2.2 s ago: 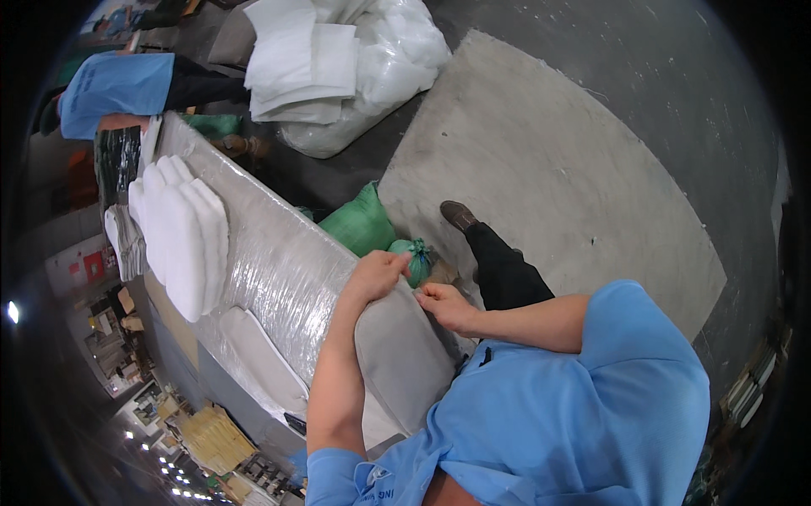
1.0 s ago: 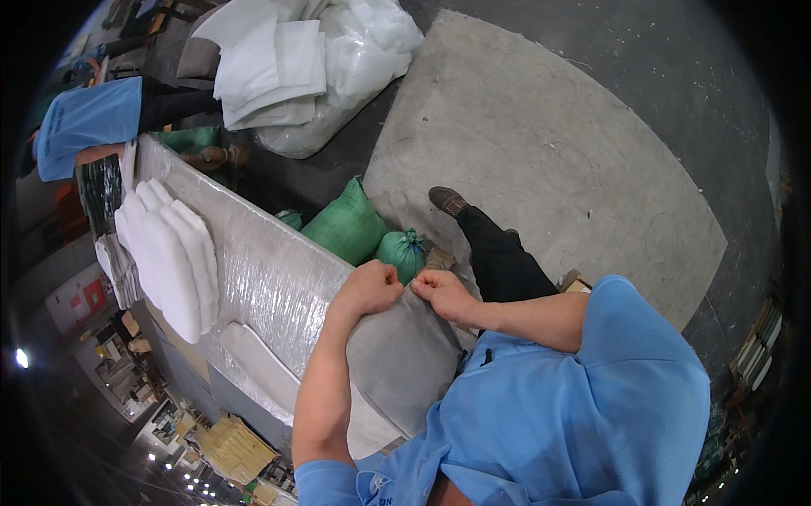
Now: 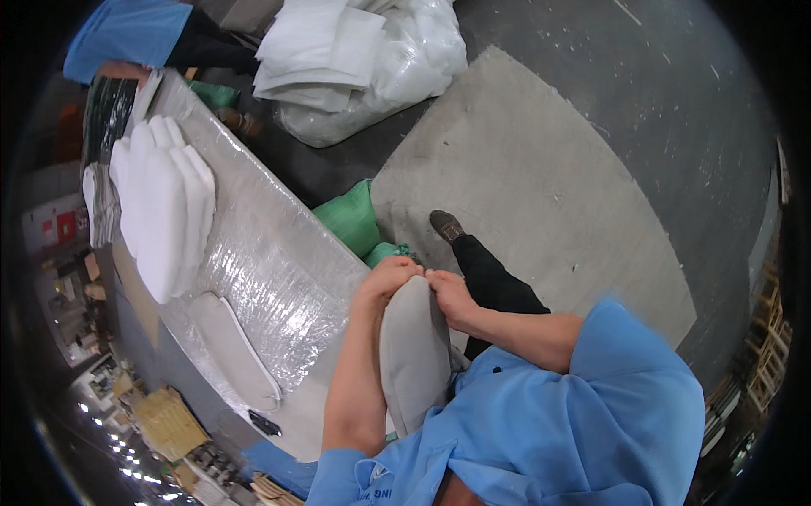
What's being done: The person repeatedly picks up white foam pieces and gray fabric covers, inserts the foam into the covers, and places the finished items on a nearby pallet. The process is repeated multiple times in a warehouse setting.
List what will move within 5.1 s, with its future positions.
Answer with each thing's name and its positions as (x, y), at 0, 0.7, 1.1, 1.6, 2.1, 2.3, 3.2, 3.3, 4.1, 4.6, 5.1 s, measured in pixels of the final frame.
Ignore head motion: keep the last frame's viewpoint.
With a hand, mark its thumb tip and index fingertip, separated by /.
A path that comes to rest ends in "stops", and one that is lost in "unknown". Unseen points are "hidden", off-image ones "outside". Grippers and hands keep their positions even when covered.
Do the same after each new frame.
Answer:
gray fabric-covered cushion: (414, 354) (435, 350) (433, 353) (446, 357) (436, 353) (436, 357) (427, 356) (426, 350) (428, 360) stops
left hand: (423, 268)/(420, 277) (437, 272)/(430, 283) (429, 275)/(425, 280) (418, 237)/(432, 232) (405, 334)/(407, 321) (413, 376)/(410, 365) (402, 381)/(413, 380) (402, 383)/(414, 383) (420, 401)/(432, 401) stops
right hand: (428, 268)/(421, 284) (434, 272)/(428, 284) (430, 282)/(424, 288) (429, 296)/(424, 300) (417, 254)/(427, 280) (389, 286)/(403, 294) (370, 341)/(371, 320) (368, 337)/(371, 318) (359, 343)/(362, 328) stops

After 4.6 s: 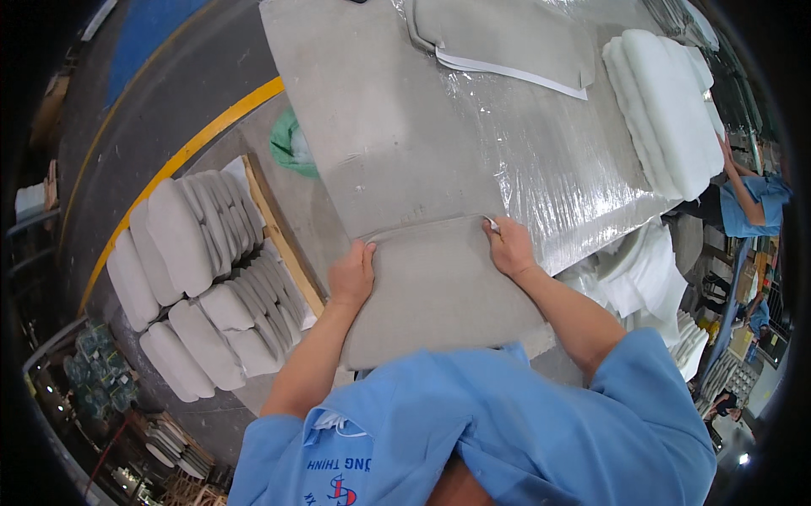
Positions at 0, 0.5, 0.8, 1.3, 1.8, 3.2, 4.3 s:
gray fabric-covered cushion: (437, 291) (435, 286) (435, 282) (406, 303) (379, 287) (438, 263) (441, 275)
left hand: (373, 243)/(363, 254) (374, 243)/(363, 250) (375, 240)/(365, 246) (323, 316)/(350, 315) (297, 264)/(315, 260) (397, 235)/(388, 233) (343, 246)/(340, 240)
right hand: (483, 220)/(493, 229) (479, 220)/(488, 226) (481, 220)/(489, 224) (497, 312)/(478, 294) (427, 311)/(418, 272) (471, 201)/(472, 183) (474, 198)/(473, 190)

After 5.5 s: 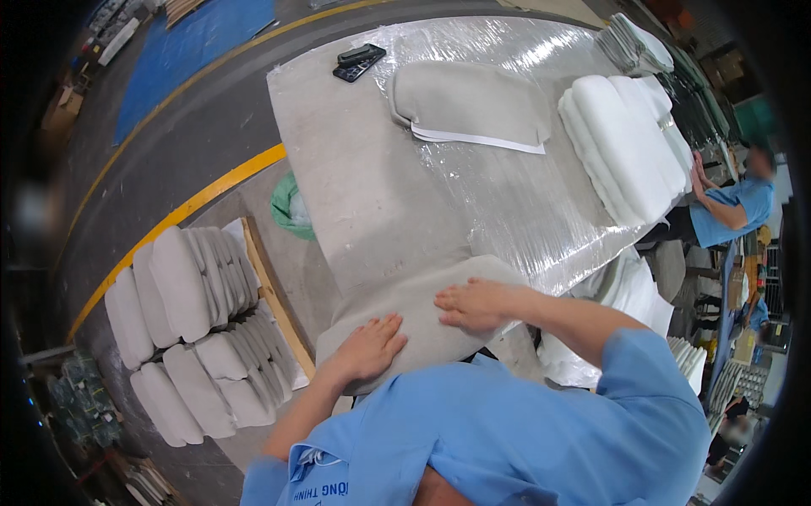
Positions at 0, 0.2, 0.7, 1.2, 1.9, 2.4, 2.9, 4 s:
gray fabric-covered cushion: (424, 319) (418, 319) (416, 312) (403, 294) (415, 311) (334, 216) (395, 280) (427, 296)
left hand: (401, 340)/(395, 319) (382, 323)/(377, 309) (294, 336)/(320, 334) (282, 316)/(313, 315) (422, 351)/(411, 305) (322, 244)/(280, 211) (346, 309)/(347, 294) (397, 285)/(386, 269)
right hand: (444, 322)/(440, 303) (440, 288)/(440, 282) (508, 229)/(485, 258) (498, 222)/(479, 232) (525, 235)/(492, 254) (391, 327)/(404, 266) (475, 316)/(454, 292) (444, 269)/(448, 255)

